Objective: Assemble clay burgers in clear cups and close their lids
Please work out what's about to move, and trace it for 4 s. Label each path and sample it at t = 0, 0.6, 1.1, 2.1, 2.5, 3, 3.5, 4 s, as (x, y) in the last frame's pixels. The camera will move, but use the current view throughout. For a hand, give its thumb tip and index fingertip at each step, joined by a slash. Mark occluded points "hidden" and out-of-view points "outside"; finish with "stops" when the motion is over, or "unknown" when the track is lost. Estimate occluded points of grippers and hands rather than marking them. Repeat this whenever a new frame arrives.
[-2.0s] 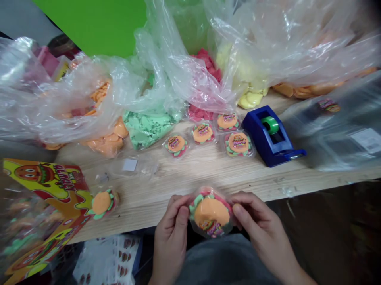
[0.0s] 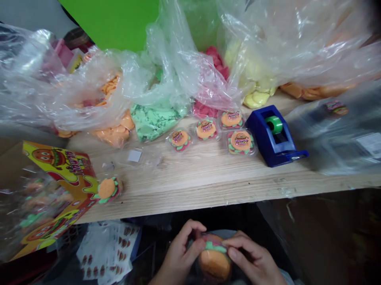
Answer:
clay burger in clear cup: (214, 258) (211, 265) (215, 264) (236, 229) (227, 214) (202, 173) stops
left hand: (204, 242)/(205, 242) (213, 248)/(215, 256) (206, 244)/(204, 252) (207, 231)/(216, 225) (203, 194)/(203, 204) (191, 180)/(191, 184) (192, 180)/(194, 184) (189, 196)/(194, 192)
right hand: (228, 250)/(221, 251) (222, 254)/(215, 252) (225, 246)/(223, 256) (262, 212)/(254, 212) (258, 185)/(247, 180) unknown

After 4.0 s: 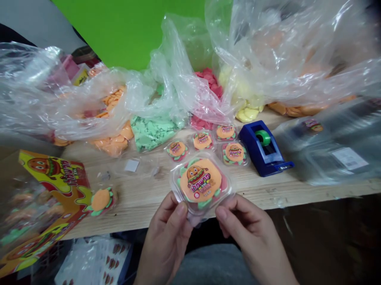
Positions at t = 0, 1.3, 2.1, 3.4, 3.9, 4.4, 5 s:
clay burger in clear cup: (201, 181) (206, 164) stops
clay burger in clear cup: (102, 200) (105, 207) (185, 235) (195, 216) (202, 208) (204, 205) (203, 218)
left hand: (187, 204)/(191, 201) (118, 220)/(110, 190) (147, 188)/(151, 172) (199, 254)/(207, 232) (177, 234)/(172, 210) (176, 219)/(176, 204) (172, 213)/(177, 216)
right hand: (217, 211)/(222, 229) (220, 191)/(215, 183) (203, 208)/(181, 216) (215, 196)/(203, 181) (224, 194)/(208, 181) (230, 198)/(218, 180) unknown

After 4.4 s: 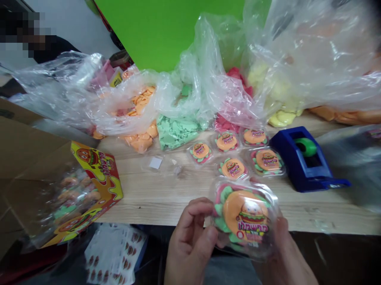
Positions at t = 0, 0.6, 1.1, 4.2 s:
clay burger in clear cup: (245, 218) (247, 233) (248, 244) outside
left hand: (213, 227)/(212, 211) (207, 219)/(210, 223) (207, 220)/(209, 208) (238, 284)/outside

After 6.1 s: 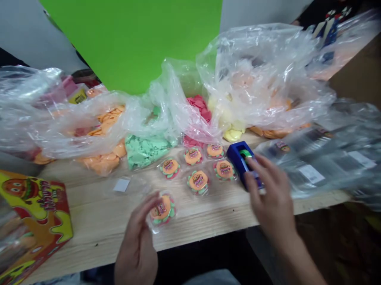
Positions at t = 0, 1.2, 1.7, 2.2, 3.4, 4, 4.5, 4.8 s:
clay burger in clear cup: (161, 210) (159, 226) (150, 236) (155, 234) (173, 264) outside outside outside
left hand: (146, 222)/(150, 203) (147, 226)/(144, 213) (135, 239)/(135, 222) (137, 237)/(140, 221) (160, 252)/(178, 248) outside outside (148, 177)/(149, 170)

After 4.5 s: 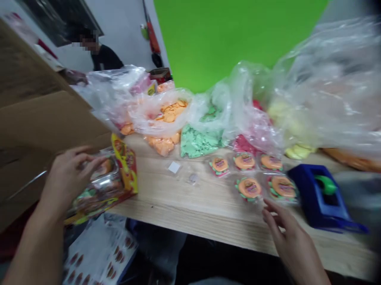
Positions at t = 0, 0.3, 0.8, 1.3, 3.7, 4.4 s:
clay burger in clear cup: (249, 188) (250, 188) (251, 190) (256, 203) (261, 200) (230, 184)
clay burger in clear cup: (219, 165) (219, 165) (223, 168) (230, 164) (247, 236) (247, 236)
printed cardboard display box: (102, 182) (102, 182) (102, 182) (102, 182) hidden (219, 204)
left hand: (114, 161)/(112, 160) (207, 166)/(205, 160) (227, 173)/(221, 163) (242, 179)/(233, 149) unknown
right hand: (265, 212)/(263, 201) (260, 195)/(263, 187) (258, 195)/(262, 188) (265, 209)/(269, 200) (270, 207)/(266, 192) (261, 200)/(259, 169)

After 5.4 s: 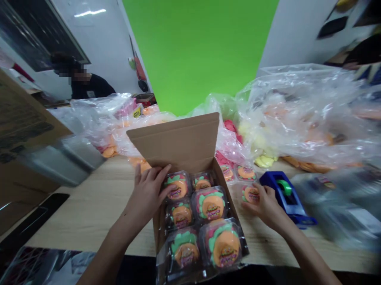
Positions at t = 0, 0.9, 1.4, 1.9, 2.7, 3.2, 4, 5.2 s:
clay burger in clear cup: (226, 173) (226, 173) (226, 173) (226, 173) (227, 171) (234, 196) (181, 260) (171, 224)
clay burger in clear cup: (245, 172) (245, 172) (246, 185) (262, 193) (180, 214) (178, 217) (178, 217) hidden
clay burger in clear cup: (251, 194) (209, 166) (204, 179) stops
left hand: (172, 184)/(170, 168) (206, 170)/(200, 160) (197, 179)/(199, 165) (208, 185)/(214, 172) (175, 225)/(173, 196) (190, 231)/(179, 181) (173, 268)/(163, 222) (153, 213)/(169, 200)
right hand: (244, 199)/(251, 186) (254, 177)/(254, 165) (240, 186)/(245, 180) (248, 198)/(265, 182) (227, 170)/(228, 168) (255, 199)/(247, 174) (241, 208)/(237, 202) unknown

